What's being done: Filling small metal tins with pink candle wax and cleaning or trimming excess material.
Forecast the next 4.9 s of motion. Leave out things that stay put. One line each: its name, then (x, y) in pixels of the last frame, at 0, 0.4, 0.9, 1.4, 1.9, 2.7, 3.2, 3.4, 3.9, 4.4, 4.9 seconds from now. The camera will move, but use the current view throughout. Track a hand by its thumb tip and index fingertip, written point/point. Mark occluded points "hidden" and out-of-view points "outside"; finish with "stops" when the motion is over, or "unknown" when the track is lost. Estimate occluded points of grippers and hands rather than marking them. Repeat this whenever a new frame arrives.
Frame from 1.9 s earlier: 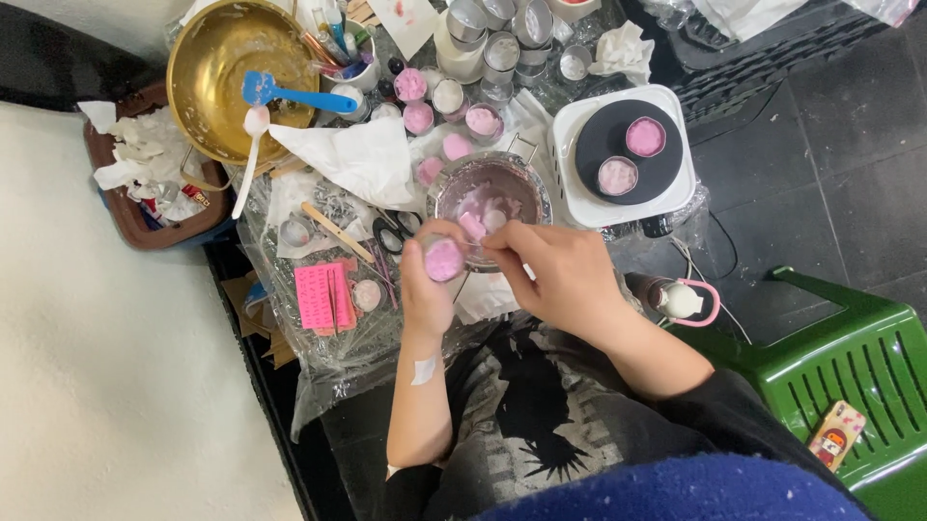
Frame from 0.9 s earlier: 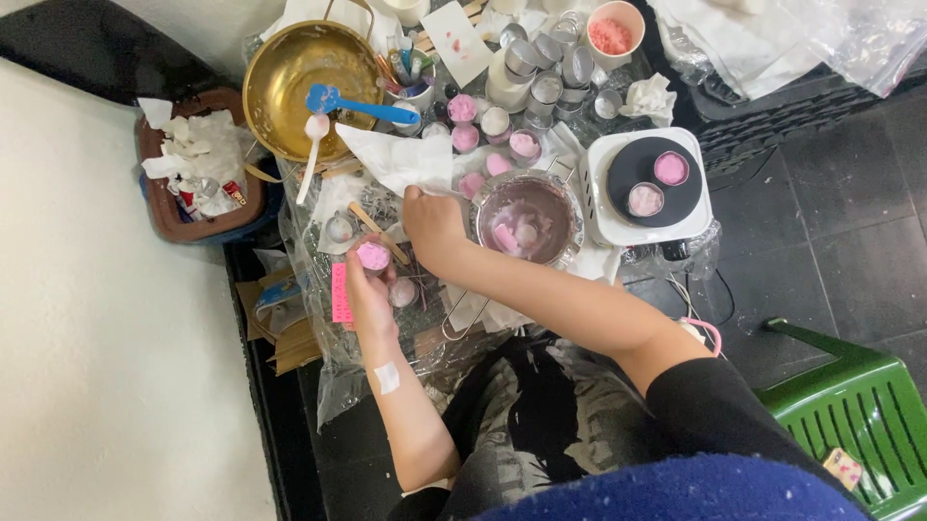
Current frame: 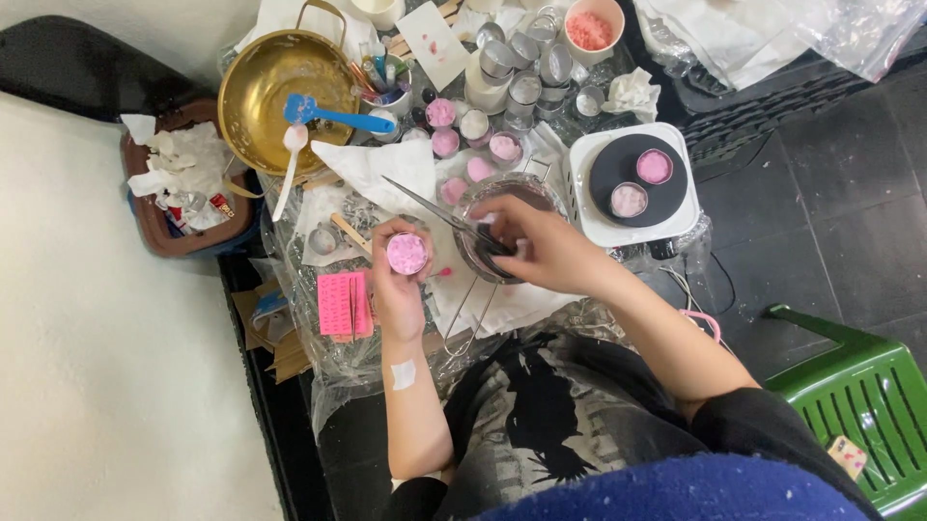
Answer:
small metal tin of pink wax: (407, 253) (469, 238) (473, 245) (476, 249) (474, 253) (484, 260) (489, 259) (485, 262) (476, 251) (496, 259) (501, 252)
black-handled scissors: (461, 226) (545, 273) (548, 274) (549, 273) (549, 273) (548, 287) (545, 291) (542, 290) (572, 253) (526, 226) (531, 212)
left hand: (383, 242)/(410, 233) (438, 228)/(475, 206) (441, 239)/(478, 213) (445, 244)/(482, 216) (442, 241)/(485, 218) (454, 250)/(498, 225) (466, 255)/(493, 224) (460, 257)/(493, 227) (450, 237)/(480, 225) (494, 257)/(501, 243) (484, 252)/(499, 230)
right hand: (495, 267)/(473, 216) (571, 317)/(557, 268) (574, 316)/(560, 268) (574, 308)/(560, 266) (578, 310)/(560, 270) (576, 331)/(560, 284) (569, 332)/(557, 288) (572, 331)/(556, 288) (570, 295)/(574, 251) (514, 251)/(528, 219) (545, 246)/(540, 205)

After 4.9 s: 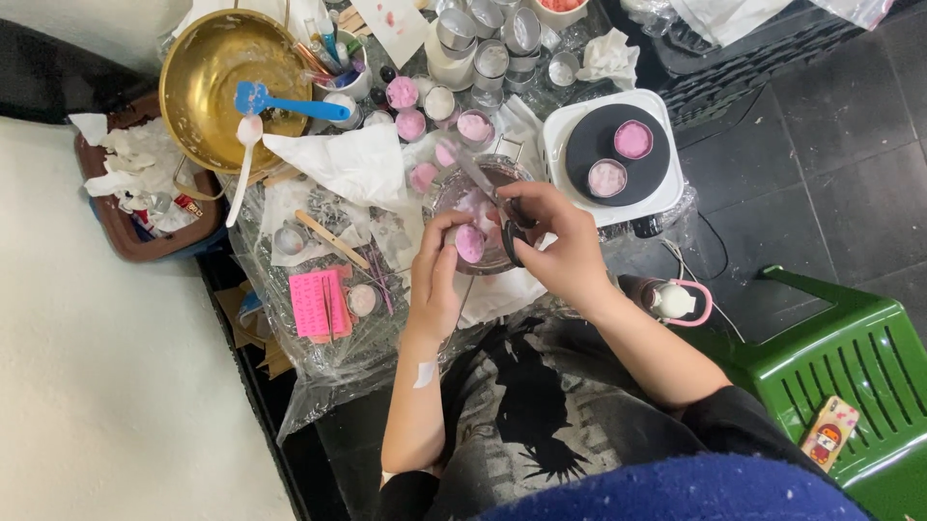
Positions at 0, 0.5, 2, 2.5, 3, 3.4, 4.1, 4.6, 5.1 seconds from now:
small metal tin of pink wax: (469, 243) (475, 254) (429, 241) (441, 248) (447, 247) (447, 247) (437, 258) (440, 249) (440, 257)
black-handled scissors: (497, 200) (495, 207) (506, 273) (514, 273) (518, 275) (515, 271) (526, 257) (534, 257) (531, 289)
left hand: (451, 244)/(466, 219) (458, 257)/(476, 215) (404, 246)/(435, 214) (409, 241)/(451, 223) (422, 239)/(460, 225) (417, 240)/(460, 226) (421, 262)/(446, 235) (434, 250)/(444, 226) (409, 247)/(454, 233)
right hand: (516, 234)/(507, 191) (486, 240)/(496, 200) (536, 304)/(515, 261) (536, 307)/(520, 260) (545, 312)/(529, 269) (543, 303)/(528, 264) (541, 290)/(538, 254) (543, 293)/(548, 259) (545, 321)/(538, 278)

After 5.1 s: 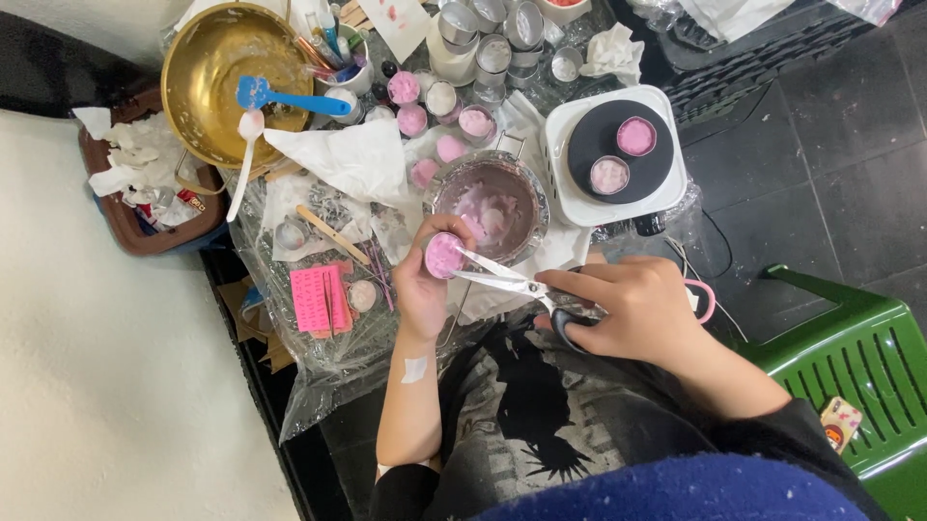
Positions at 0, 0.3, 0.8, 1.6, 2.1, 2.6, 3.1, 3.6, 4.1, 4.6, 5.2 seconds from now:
small metal tin of pink wax: (445, 255) (454, 258) (461, 254) (465, 250) (452, 239) (469, 248) (456, 240) (469, 242) (481, 239) (378, 260) (338, 297)
black-handled scissors: (536, 288) (532, 283) (532, 276) (530, 272) (542, 273) (479, 229) (506, 210) (509, 207) (534, 204) (519, 204) (520, 207)
left hand: (414, 244)/(458, 231) (424, 250)/(469, 234) (433, 243)/(479, 237) (442, 235)/(483, 236) (426, 225)/(467, 222) (465, 249)/(481, 226) (433, 244)/(468, 219) (453, 258)/(475, 214) (491, 263)/(465, 224) (396, 269)/(365, 241) (315, 313)/(343, 273)
right hand: (550, 320)/(543, 277) (560, 312)/(534, 269) (574, 306)/(545, 267) (562, 294)/(541, 264) (538, 307)/(538, 279) (490, 250)/(490, 214) (501, 229)/(508, 197) (489, 238)/(498, 206) (511, 231)/(520, 197) (500, 228)/(507, 198) (500, 239)/(504, 202)

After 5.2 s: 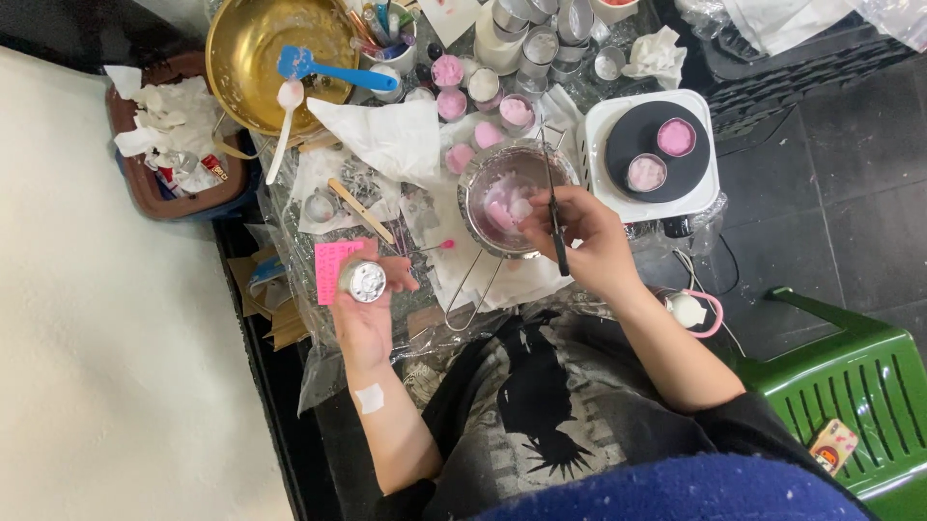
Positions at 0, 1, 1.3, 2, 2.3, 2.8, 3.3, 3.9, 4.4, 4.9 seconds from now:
small metal tin of pink wax: (364, 279) (452, 255) (405, 260) (431, 261) (440, 261) (437, 270) (439, 272) (443, 254) (451, 217) (480, 204)
black-handled scissors: (553, 205) (550, 212) (551, 212) (514, 263) (515, 270) (519, 275) (521, 275) (546, 247) (576, 234) (598, 224)
left hand: (341, 293)/(369, 256) (456, 279)/(448, 233) (418, 284)/(392, 241) (441, 282)/(424, 237) (447, 287)/(436, 230) (452, 285)/(435, 248) (459, 284)/(435, 255) (478, 269)/(443, 232) (497, 227)/(458, 192) (487, 201)/(488, 177)
right hand: (529, 236)/(537, 199) (529, 244)/(534, 212) (528, 243)/(535, 213) (513, 289)/(514, 244) (514, 291)/(515, 253) (518, 298)/(516, 256) (519, 293)/(520, 256) (539, 268)/(548, 228) (580, 248)/(586, 217) (597, 240)/(614, 206)

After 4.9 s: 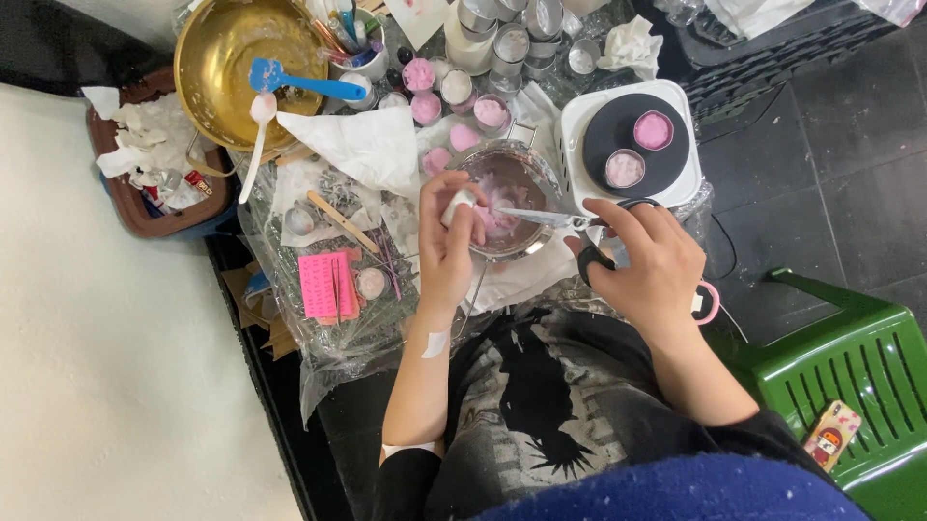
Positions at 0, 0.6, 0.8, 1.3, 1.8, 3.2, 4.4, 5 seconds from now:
small metal tin of pink wax: (458, 207) (450, 236) (451, 232) (449, 233) (462, 236) (464, 251) (464, 228) (462, 205)
black-handled scissors: (577, 221) (558, 244) (557, 243) (551, 245) (553, 248) (553, 258) (565, 232) (600, 222)
left hand: (464, 204)/(465, 179) (423, 241)/(451, 200) (421, 230)/(449, 198) (420, 218)/(447, 203) (447, 246)/(463, 202) (481, 270)/(477, 224) (474, 223)/(477, 208) (484, 200)/(470, 181)
right hand: (577, 236)/(591, 202) (560, 256)/(565, 218) (557, 258)/(561, 219) (554, 260)/(556, 220) (553, 263)/(557, 224) (558, 277)/(552, 234) (564, 258)/(565, 216) (603, 246)/(610, 207)

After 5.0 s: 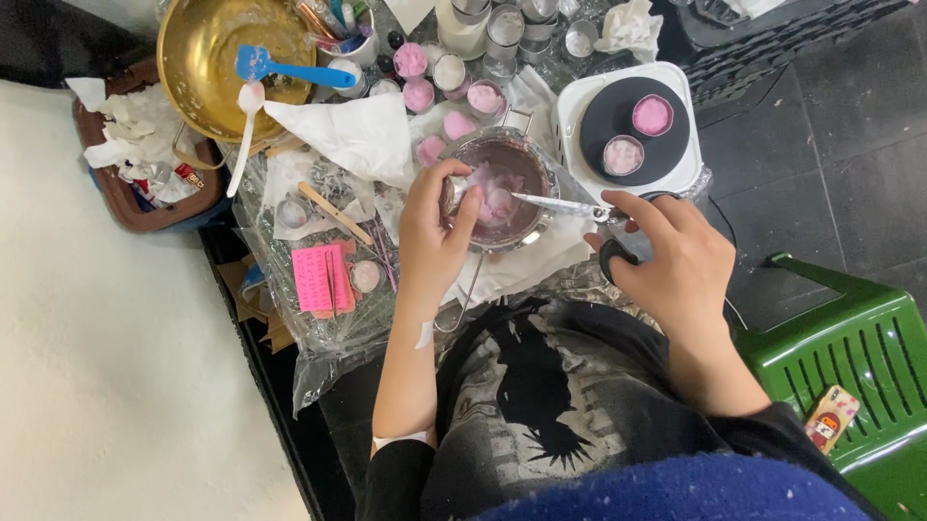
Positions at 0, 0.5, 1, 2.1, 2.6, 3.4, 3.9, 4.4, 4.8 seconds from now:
small metal tin of pink wax: (456, 195) (363, 259) (343, 265) (343, 252) (343, 252) (343, 252) (343, 252) (343, 252) hidden
black-handled scissors: (598, 213) (566, 213) (537, 209) (541, 211) (543, 211) (538, 215) (531, 235) (471, 271) (310, 204)
steel melting pot with wire handle: (495, 190) (495, 190) (495, 190) (495, 190) (495, 190) (490, 185) (478, 195) stops
left hand: (478, 190)/(464, 171) (394, 260)/(350, 249) (373, 267)/(330, 249) (481, 274)/(476, 264) (454, 266)/(445, 262) (494, 278)/(450, 222) (457, 274)/(431, 237) (492, 302)/(465, 237) (346, 229)/(292, 211)
right hand: (601, 237)/(609, 197) (564, 234)/(571, 196) (535, 225)/(542, 197) (538, 231)/(545, 197) (541, 230)/(546, 195) (544, 232)/(548, 202) (523, 255)/(528, 208) (486, 304)/(477, 246) (482, 263)/(466, 247)

